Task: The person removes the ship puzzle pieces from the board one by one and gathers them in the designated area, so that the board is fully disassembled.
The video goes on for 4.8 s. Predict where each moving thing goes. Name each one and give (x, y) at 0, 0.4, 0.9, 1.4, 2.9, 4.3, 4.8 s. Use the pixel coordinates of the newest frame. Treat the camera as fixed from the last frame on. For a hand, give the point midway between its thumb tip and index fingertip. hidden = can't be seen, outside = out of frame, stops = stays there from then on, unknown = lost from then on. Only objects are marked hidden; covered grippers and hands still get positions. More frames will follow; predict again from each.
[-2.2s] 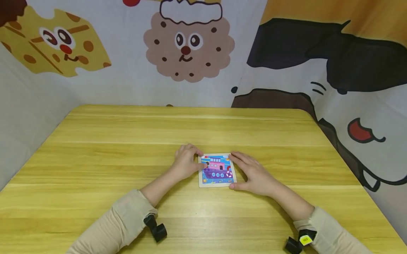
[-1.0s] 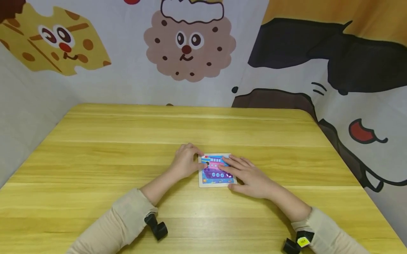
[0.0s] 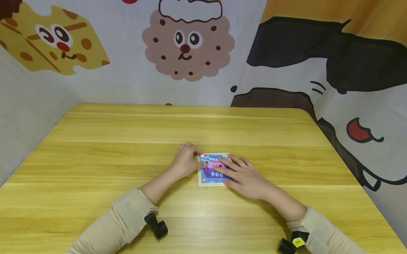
striped puzzle piece with red flag: (205, 159) (206, 159) (205, 159) (205, 161) (149, 151) (144, 152) (144, 152)
left hand: (205, 161) (206, 161) (205, 161) (203, 156) (147, 146) (144, 151) (144, 150)

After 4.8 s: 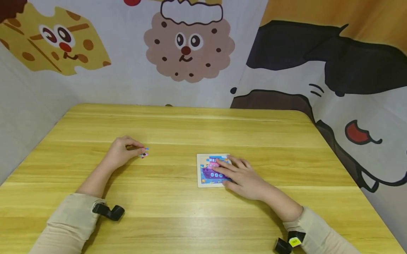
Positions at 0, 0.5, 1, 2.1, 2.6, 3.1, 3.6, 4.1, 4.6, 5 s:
left hand: (144, 150) (146, 144) (164, 149) (208, 157) (213, 160) (213, 162) (213, 162) (214, 161) (214, 160) (214, 157)

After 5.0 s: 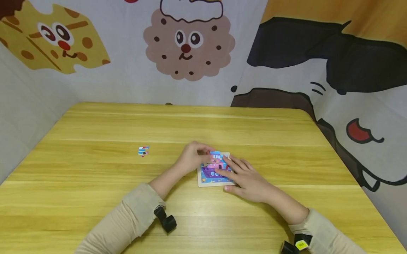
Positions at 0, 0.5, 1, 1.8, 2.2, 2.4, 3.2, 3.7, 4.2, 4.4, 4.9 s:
puzzle piece with ship cabin windows: (216, 156) (211, 153) (199, 152) (167, 147) (162, 147) (161, 149) stops
left hand: (215, 156) (210, 152) (197, 151) (166, 145) (160, 145) (159, 147) (160, 149) (160, 149) (162, 146) (166, 144) (186, 149)

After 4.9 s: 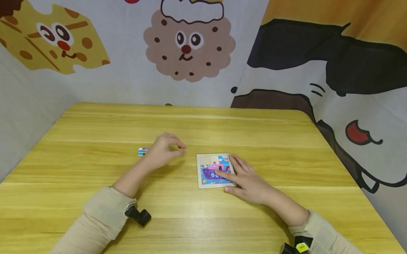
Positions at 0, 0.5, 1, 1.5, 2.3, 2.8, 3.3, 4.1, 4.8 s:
left hand: (187, 151) (208, 154) (221, 157) (225, 161) (224, 160) (222, 158) (221, 158) (220, 157) (223, 161)

